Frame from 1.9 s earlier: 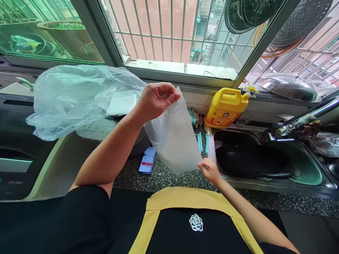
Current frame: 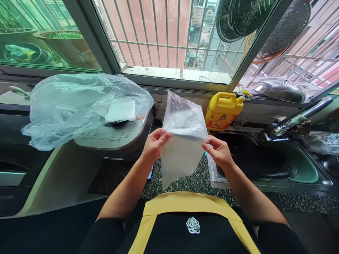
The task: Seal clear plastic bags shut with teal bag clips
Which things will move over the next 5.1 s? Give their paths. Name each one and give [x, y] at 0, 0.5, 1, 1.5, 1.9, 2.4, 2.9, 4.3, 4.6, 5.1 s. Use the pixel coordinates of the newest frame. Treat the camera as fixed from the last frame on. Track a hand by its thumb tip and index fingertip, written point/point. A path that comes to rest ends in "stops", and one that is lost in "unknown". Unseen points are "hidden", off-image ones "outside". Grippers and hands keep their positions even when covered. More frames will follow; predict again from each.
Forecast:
clear plastic bag: [183, 138] [182, 148] [184, 150] [185, 150] [185, 153] [179, 154] [183, 153] [189, 145] [188, 160] [190, 133]
left hand: [170, 133]/[166, 137] [173, 139]/[173, 142] [167, 138]/[169, 141] [167, 142]/[167, 146] [169, 142]/[168, 144] [175, 144]/[173, 137] [174, 142]/[171, 138] [172, 141]/[174, 134] [195, 142]/[194, 143] [172, 137]/[171, 139]
right hand: [203, 143]/[205, 148] [204, 141]/[205, 144] [205, 142]/[207, 147] [208, 139]/[208, 144] [208, 141]/[208, 140] [178, 143]/[180, 146] [194, 142]/[197, 145] [196, 142]/[193, 144] [196, 144]/[196, 148] [205, 133]/[204, 136]

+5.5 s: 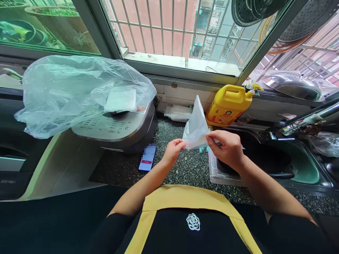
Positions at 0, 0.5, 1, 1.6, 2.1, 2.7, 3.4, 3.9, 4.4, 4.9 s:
clear plastic bag: [197, 128] [204, 141] [202, 144] [196, 149] [194, 147] [190, 146] [190, 155] [193, 155] [190, 150] [183, 149]
left hand: [187, 141]/[185, 144] [185, 141]/[182, 141] [181, 143]/[181, 142] [180, 139]/[174, 135] [176, 135]/[170, 125] [172, 135]/[168, 127] [192, 146]/[192, 146] [178, 141]/[176, 146] [174, 138]/[172, 141] [169, 132]/[167, 134]
right hand: [207, 137]/[203, 139] [218, 136]/[216, 139] [215, 143]/[213, 145] [213, 144]/[210, 144] [212, 145]/[211, 146] [211, 143]/[213, 144] [191, 145]/[191, 147] [211, 140]/[210, 143] [213, 138]/[211, 138] [200, 142]/[201, 145]

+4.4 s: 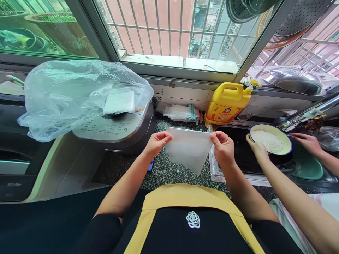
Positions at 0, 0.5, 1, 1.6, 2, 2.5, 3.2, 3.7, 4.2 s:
clear plastic bag: [189, 148] [182, 148] [187, 144] [189, 144] [182, 145] [181, 147] [185, 146] [184, 138] [187, 145]
left hand: [172, 137]/[171, 140] [167, 131]/[166, 133] [163, 149]/[163, 146] [178, 133]/[175, 135] [175, 135]/[173, 136] [178, 130]/[175, 133] [173, 127]/[171, 122] [178, 125]/[179, 129] [184, 134]/[184, 138]
right hand: [211, 135]/[210, 136] [199, 141]/[200, 143] [201, 143]/[202, 148] [208, 140]/[205, 138] [194, 133]/[195, 136] [191, 138]/[191, 136] [197, 137]/[201, 142] [196, 150]/[198, 149] [192, 145]/[194, 129]

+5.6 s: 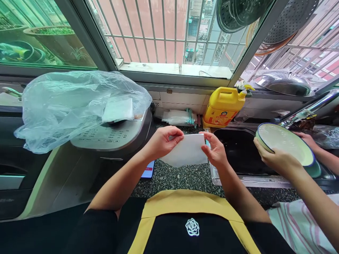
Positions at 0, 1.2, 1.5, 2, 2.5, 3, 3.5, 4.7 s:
clear plastic bag: [186, 150] [188, 166] [185, 167] [180, 164] [189, 161] [187, 162] [174, 165] [183, 166]
left hand: [182, 136]/[182, 140] [194, 147]/[192, 151] [192, 144]/[190, 148] [190, 145]/[188, 148] [162, 138]/[161, 135] [186, 150]/[183, 140] [171, 147]/[169, 151] [187, 152]/[183, 157]
right hand: [202, 146]/[200, 138] [194, 140]/[192, 147] [191, 142]/[185, 150] [197, 149]/[192, 143] [197, 145]/[196, 149] [195, 147]/[194, 151] [179, 151]/[180, 154] [194, 158]/[193, 153]

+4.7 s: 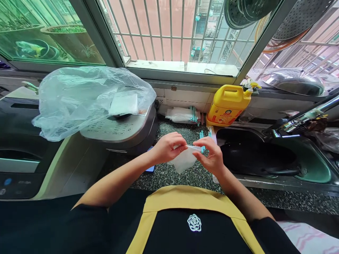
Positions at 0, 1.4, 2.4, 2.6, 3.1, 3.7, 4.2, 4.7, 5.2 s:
clear plastic bag: [184, 159] [178, 156] [186, 160] [185, 162] [186, 155] [194, 166] [191, 168] [189, 167] [190, 161]
left hand: [188, 146]/[184, 151] [185, 148]/[184, 146] [181, 167]/[182, 162] [189, 157]/[189, 148] [186, 137]/[181, 144] [200, 159]/[198, 164] [166, 157]/[163, 155] [175, 150]/[187, 150] [190, 155]/[191, 152]
right hand: [194, 152]/[194, 147] [190, 143]/[191, 148] [199, 146]/[199, 150] [196, 148]/[196, 153] [190, 163]/[190, 168] [203, 162]/[202, 160] [203, 158]/[204, 164] [200, 158]/[201, 164] [200, 149]/[201, 154]

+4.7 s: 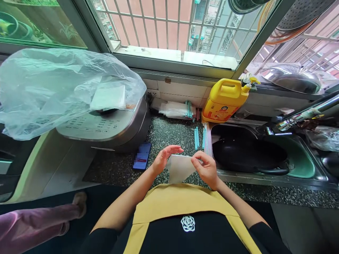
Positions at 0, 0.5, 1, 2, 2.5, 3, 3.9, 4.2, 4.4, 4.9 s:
clear plastic bag: [181, 168] [181, 160] [181, 163] [176, 154] [173, 155] [178, 157] [170, 157] [172, 159] stops
teal bag clip: [204, 138] [204, 138] [204, 138] [197, 133] [194, 130] [180, 147] stops
left hand: [165, 150]/[179, 148] [182, 155]/[183, 150] [178, 164]/[183, 151] [170, 159]/[179, 159] [170, 155]/[177, 155] [172, 161]/[180, 164] [166, 143]/[174, 150] [166, 141]/[175, 151] [169, 144]/[175, 152] [167, 141]/[174, 152]
right hand: [192, 158]/[193, 164] [193, 148]/[193, 153] [191, 147]/[192, 152] unknown

